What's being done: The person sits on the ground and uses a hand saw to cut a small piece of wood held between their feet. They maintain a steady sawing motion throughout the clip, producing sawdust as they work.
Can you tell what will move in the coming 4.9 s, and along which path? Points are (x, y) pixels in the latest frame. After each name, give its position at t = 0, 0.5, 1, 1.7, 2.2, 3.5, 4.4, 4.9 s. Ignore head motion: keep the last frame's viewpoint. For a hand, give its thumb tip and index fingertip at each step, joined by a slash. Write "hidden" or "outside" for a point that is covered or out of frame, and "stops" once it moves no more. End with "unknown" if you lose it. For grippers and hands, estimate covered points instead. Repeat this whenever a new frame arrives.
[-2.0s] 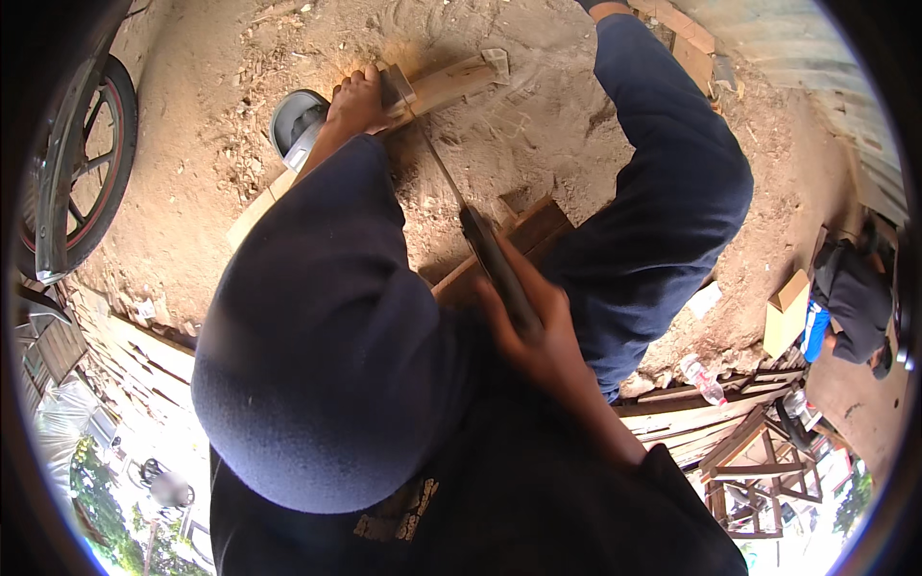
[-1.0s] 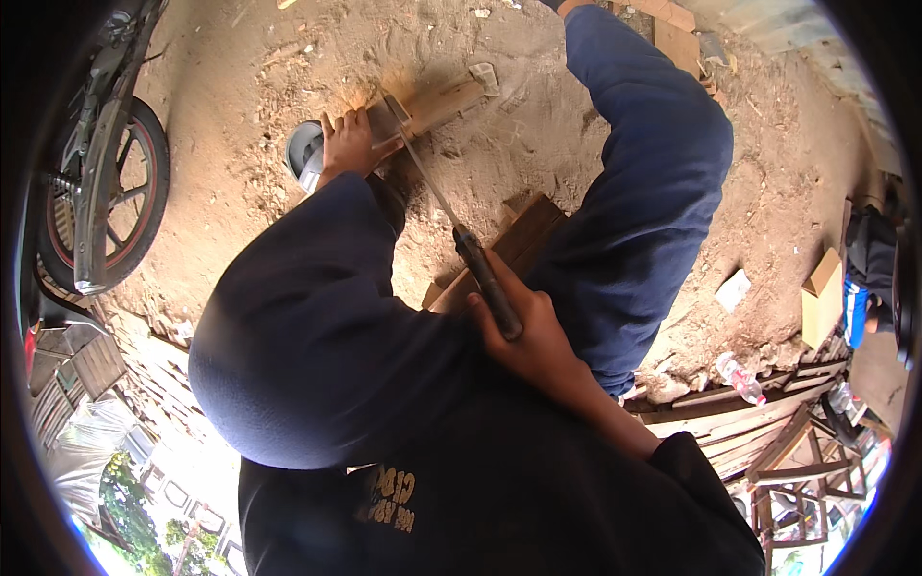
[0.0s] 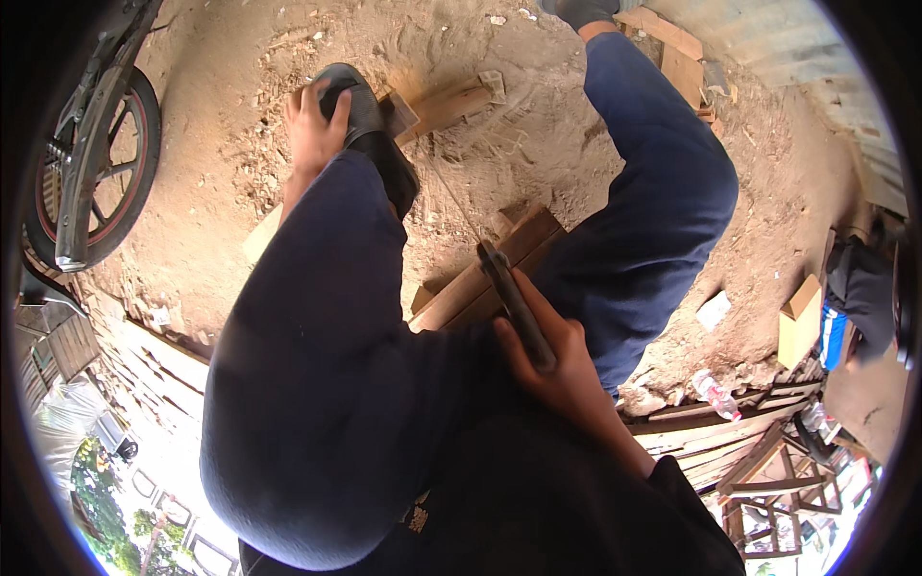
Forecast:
hand saw: (477, 238) (479, 222) (470, 229) (462, 216) (470, 209) (470, 213) (496, 242) (474, 210)
left hand: (346, 94)/(331, 81) (353, 79)/(332, 63) (393, 137)/(382, 101) (311, 130)/(305, 107) (307, 163)/(302, 149) (338, 151)/(336, 140) (405, 138)/(383, 103) (406, 136)/(387, 101)
right hand: (501, 325)/(518, 265) (515, 320)/(529, 264) (499, 321)/(514, 265) (491, 306)/(504, 259) (499, 296)/(508, 249) (499, 300)/(510, 251) (520, 339)/(535, 283) (503, 315)/(513, 253)

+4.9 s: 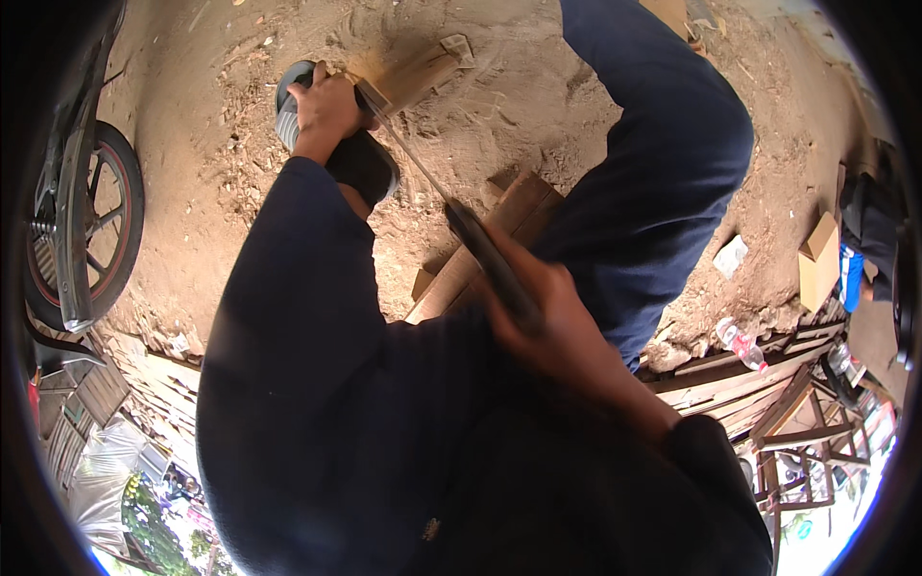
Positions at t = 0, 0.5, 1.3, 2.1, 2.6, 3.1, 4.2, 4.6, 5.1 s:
hand saw: (441, 193) (459, 211) (464, 189) (431, 168) (456, 207) (433, 146) hidden hidden hidden
right hand: (491, 301)/(493, 232) (495, 310)/(497, 241) (496, 300)/(502, 227) (469, 269)/(471, 204) (493, 292)/(489, 236) (470, 220)/(463, 191) outside/(764, 447) unknown

